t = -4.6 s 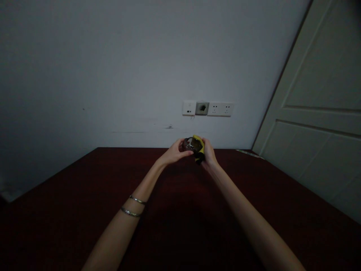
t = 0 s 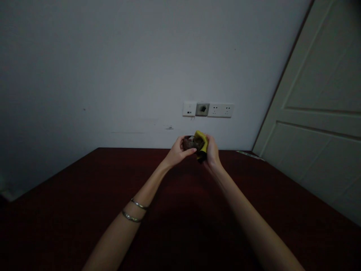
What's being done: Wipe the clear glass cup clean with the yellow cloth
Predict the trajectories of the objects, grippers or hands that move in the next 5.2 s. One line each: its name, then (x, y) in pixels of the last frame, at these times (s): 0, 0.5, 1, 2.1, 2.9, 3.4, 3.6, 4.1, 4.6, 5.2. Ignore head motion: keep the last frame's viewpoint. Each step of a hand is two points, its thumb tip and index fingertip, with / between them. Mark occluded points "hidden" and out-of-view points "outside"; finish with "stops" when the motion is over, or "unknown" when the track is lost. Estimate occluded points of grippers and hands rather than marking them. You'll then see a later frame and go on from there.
yellow cloth with black trim: (204, 145) (206, 143) (204, 144) hidden (200, 146) (205, 145) (202, 145) (205, 144) (204, 152) (205, 154)
left hand: (197, 150)/(191, 138) (202, 151)/(187, 137) (200, 150)/(187, 134) (197, 153)/(187, 133) (198, 153)/(186, 137) (198, 158)/(192, 139) (197, 154)/(189, 138) (202, 157)/(189, 135) (196, 159)/(190, 134) (197, 161)/(192, 134)

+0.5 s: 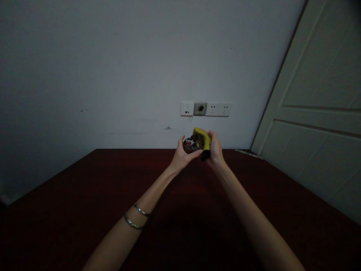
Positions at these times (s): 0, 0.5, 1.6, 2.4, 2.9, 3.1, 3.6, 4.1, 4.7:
yellow cloth with black trim: (205, 142) (203, 143) hidden (200, 145) (204, 144) (201, 144) (205, 143) (203, 151) (205, 153)
left hand: (202, 151)/(186, 136) (200, 149)/(187, 134) (196, 152)/(186, 133) (198, 152)/(185, 137) (198, 157)/(192, 138) (197, 154)/(189, 137) (202, 156)/(188, 135) (196, 158)/(189, 134) (197, 160)/(191, 133)

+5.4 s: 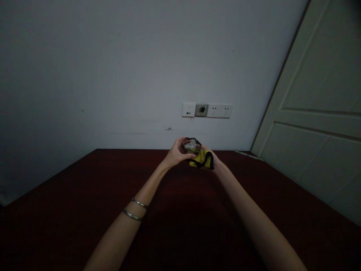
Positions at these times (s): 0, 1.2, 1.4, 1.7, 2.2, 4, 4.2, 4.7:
clear glass cup: (191, 146) (183, 157) (180, 158) (178, 157) hidden (182, 153) (184, 152) (189, 153)
yellow cloth with black trim: (202, 159) (182, 149) (177, 149) (174, 150) (177, 150) (187, 194) stops
left hand: (195, 156)/(188, 138) (180, 150)/(184, 150) (176, 148)/(182, 147) (175, 147)/(179, 146) unknown
right hand: (197, 147)/(191, 149) (186, 152)/(180, 145) (182, 154)/(175, 146) (179, 156)/(171, 146) (181, 152)/(173, 140) (178, 162)/(183, 142) (180, 161)/(186, 142) (188, 164)/(193, 142)

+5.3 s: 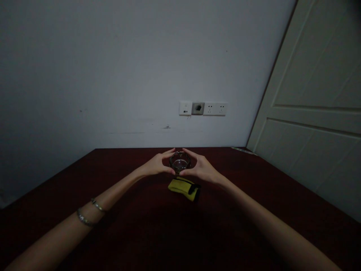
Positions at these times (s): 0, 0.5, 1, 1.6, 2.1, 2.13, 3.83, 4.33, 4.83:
clear glass cup: (180, 162) (213, 155) (236, 170) (236, 178) (236, 178) (236, 178) (235, 181) stops
left hand: (175, 175)/(181, 154) (215, 166)/(216, 149) (242, 180)/(237, 162) (243, 187)/(236, 169) (242, 188)/(235, 170) (242, 188)/(235, 170) (162, 171)/(153, 167) (162, 174)/(155, 168) (162, 174)/(156, 168)
right hand: (180, 175)/(182, 147) (219, 166)/(215, 142) (245, 179)/(238, 157) (245, 187)/(237, 165) (244, 188)/(236, 166) (244, 188)/(236, 166) (189, 168)/(189, 164) (190, 172)/(190, 167) unknown

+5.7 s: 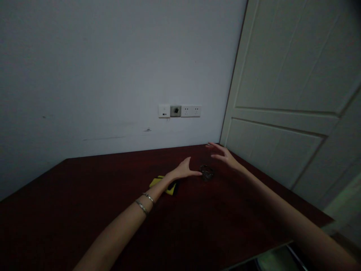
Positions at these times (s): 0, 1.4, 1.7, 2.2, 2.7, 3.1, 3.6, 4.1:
clear glass cup: (207, 172) (199, 162) (170, 158) (111, 179) (97, 194) (94, 195) (93, 200) (93, 201)
left hand: (201, 174)/(192, 157) (197, 171)/(195, 158) (166, 167)/(169, 154) (102, 193)/(111, 175) (87, 210)/(98, 188) (85, 212)/(95, 190) (84, 214)/(95, 192) (85, 215)/(95, 193)
right hand: (211, 156)/(208, 142) (201, 170)/(204, 150) (170, 166)/(176, 145) (107, 191)/(117, 163) (93, 207)/(103, 176) (90, 209)/(102, 178) (90, 211)/(100, 180) (91, 212)/(100, 182)

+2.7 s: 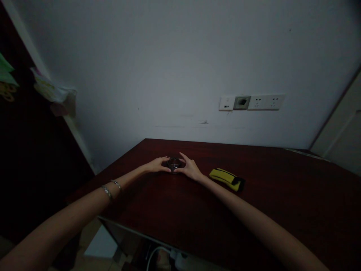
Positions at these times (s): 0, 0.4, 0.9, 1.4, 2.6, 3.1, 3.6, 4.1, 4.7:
yellow cloth with black trim: (226, 179) (226, 179) (226, 179) (226, 179) (217, 175) (221, 176) (206, 152) (188, 171) (176, 168)
left hand: (171, 172)/(174, 160) (170, 173)/(172, 161) (169, 174)/(172, 162) (169, 175)/(172, 163) (193, 164)/(201, 161) (209, 172)/(208, 165) (203, 175)/(203, 168) (169, 179)/(171, 178) (159, 175)/(158, 175)
right hand: (175, 172)/(179, 152) (173, 172)/(178, 153) (173, 174)/(177, 154) (173, 174)/(176, 155) (218, 180)/(215, 175) (220, 172)/(215, 169) (214, 151)/(209, 148) (201, 174)/(196, 166) (189, 166)/(185, 164)

